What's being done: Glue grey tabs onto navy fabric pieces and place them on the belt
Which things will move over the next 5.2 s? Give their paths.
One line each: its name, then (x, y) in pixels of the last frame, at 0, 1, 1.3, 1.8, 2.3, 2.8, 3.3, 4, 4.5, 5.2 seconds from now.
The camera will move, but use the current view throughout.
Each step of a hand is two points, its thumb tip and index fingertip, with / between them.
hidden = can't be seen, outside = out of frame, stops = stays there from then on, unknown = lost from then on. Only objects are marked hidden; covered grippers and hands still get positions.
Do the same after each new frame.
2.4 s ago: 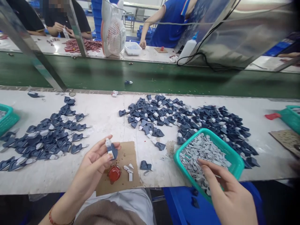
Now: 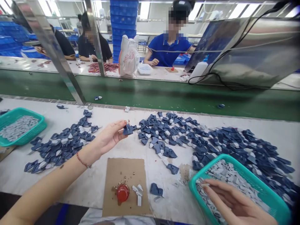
navy fabric piece with pale tip: (128, 129) (110, 186) (106, 188) (102, 192) (109, 192) (120, 194) (124, 197) (124, 165) (109, 102) (92, 98)
small grey tab: hidden (167, 188) (163, 189) (122, 193) (124, 189) (118, 197) (117, 203) (118, 171) hidden hidden
left hand: (128, 120)/(127, 122) (109, 179)/(110, 176) (105, 182)/(105, 179) (100, 190)/(99, 184) (107, 196)/(104, 189) (116, 199)/(111, 193) (117, 202)/(114, 193) (119, 167)/(120, 151) (116, 106)/(114, 102) (138, 99)/(137, 97)

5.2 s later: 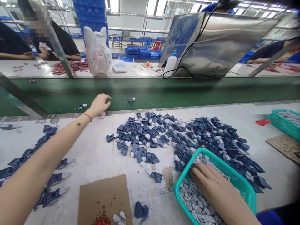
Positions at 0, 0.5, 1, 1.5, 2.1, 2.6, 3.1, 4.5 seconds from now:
navy fabric piece with pale tip: (132, 100) (127, 100) (120, 114) (78, 186) outside outside outside outside
small grey tab: hidden (192, 192) (186, 201) (185, 204) (187, 206) outside outside outside
left hand: (112, 102)/(111, 100) (130, 101)/(129, 98) (120, 116)/(122, 114) (88, 170)/(94, 162) outside/(62, 216) outside outside outside
right hand: (195, 174)/(190, 175) (193, 185)/(187, 182) (183, 200)/(178, 196) (185, 206)/(181, 199) (187, 210)/(186, 201) outside outside outside

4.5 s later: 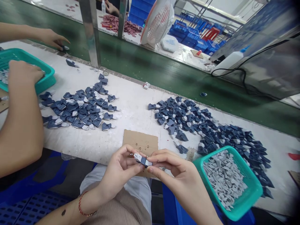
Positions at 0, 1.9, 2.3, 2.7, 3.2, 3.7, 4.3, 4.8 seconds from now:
navy fabric piece with pale tip: (142, 161) (147, 68) (89, 40) stops
navy fabric piece with pale tip: (203, 94) (203, 94) (203, 94) (201, 78) (238, 93) (143, 136) (124, 161) (140, 162)
small grey tab: hidden (218, 167) (217, 169) (215, 171) (212, 174) (202, 169) (139, 159) (152, 166)
left hand: (146, 163)/(138, 157) (141, 70)/(138, 69) (166, 74)/(164, 70) (184, 82)/(182, 80) (182, 96)/(185, 98) (143, 138)/(137, 133) (125, 162)/(122, 156) (142, 165)/(138, 159)
right hand: (148, 166)/(148, 163) (220, 166)/(214, 165) unknown

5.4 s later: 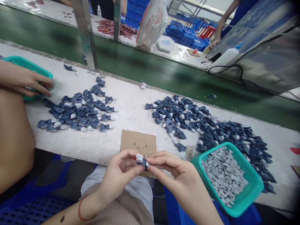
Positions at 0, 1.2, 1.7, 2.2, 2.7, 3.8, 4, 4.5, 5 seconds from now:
navy fabric piece with pale tip: (142, 161) (142, 113) (133, 69) (126, 67) (112, 63) (112, 63) (112, 63) (112, 63) hidden
navy fabric piece with pale tip: (149, 106) (149, 106) (149, 106) (149, 106) (146, 107) (122, 146) (122, 151) (123, 158) (136, 158)
small grey tab: (147, 164) (133, 116) hidden hidden hidden hidden hidden hidden hidden
small grey tab: hidden hidden hidden hidden (209, 174) (198, 167) (155, 163) (139, 160) (149, 158)
left hand: (146, 166)/(142, 160) (142, 119)/(136, 112) (135, 71)/(133, 70) (149, 77)/(148, 75) (152, 111)/(151, 108) (127, 145)/(125, 144) (126, 151)/(123, 149) (125, 158)/(124, 155) (138, 162)/(133, 157)
right hand: (149, 166)/(146, 165) (215, 161)/(207, 160) (206, 160)/(204, 162) unknown

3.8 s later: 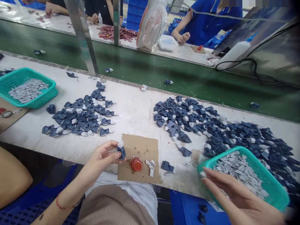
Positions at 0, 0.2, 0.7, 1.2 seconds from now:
navy fabric piece with pale tip: (121, 151) (121, 156) (122, 163) (134, 164)
small grey tab: (203, 174) (154, 170) (137, 166) (146, 165)
left hand: (124, 150)/(123, 150) (123, 157)/(121, 155) (122, 164)/(122, 161) (135, 169)/(131, 163)
right hand: (205, 179)/(203, 172) (156, 172)/(153, 170) (138, 165)/(134, 166) (145, 165)/(146, 162)

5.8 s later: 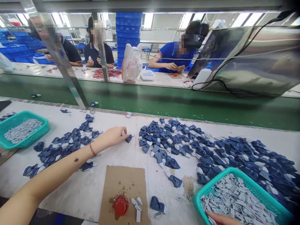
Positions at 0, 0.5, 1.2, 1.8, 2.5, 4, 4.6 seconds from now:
navy fabric piece with pale tip: (123, 134) (96, 169) (89, 202) (95, 211) (120, 206) (113, 183) (102, 128)
small grey tab: hidden (175, 211) (116, 209) (127, 213) (135, 213) (112, 187) hidden
left hand: (129, 136)/(126, 136) (100, 164)/(100, 161) (88, 200)/(93, 185) (99, 193)/(102, 198) (121, 197)/(123, 188) (114, 185)/(116, 170) (107, 130)/(104, 125)

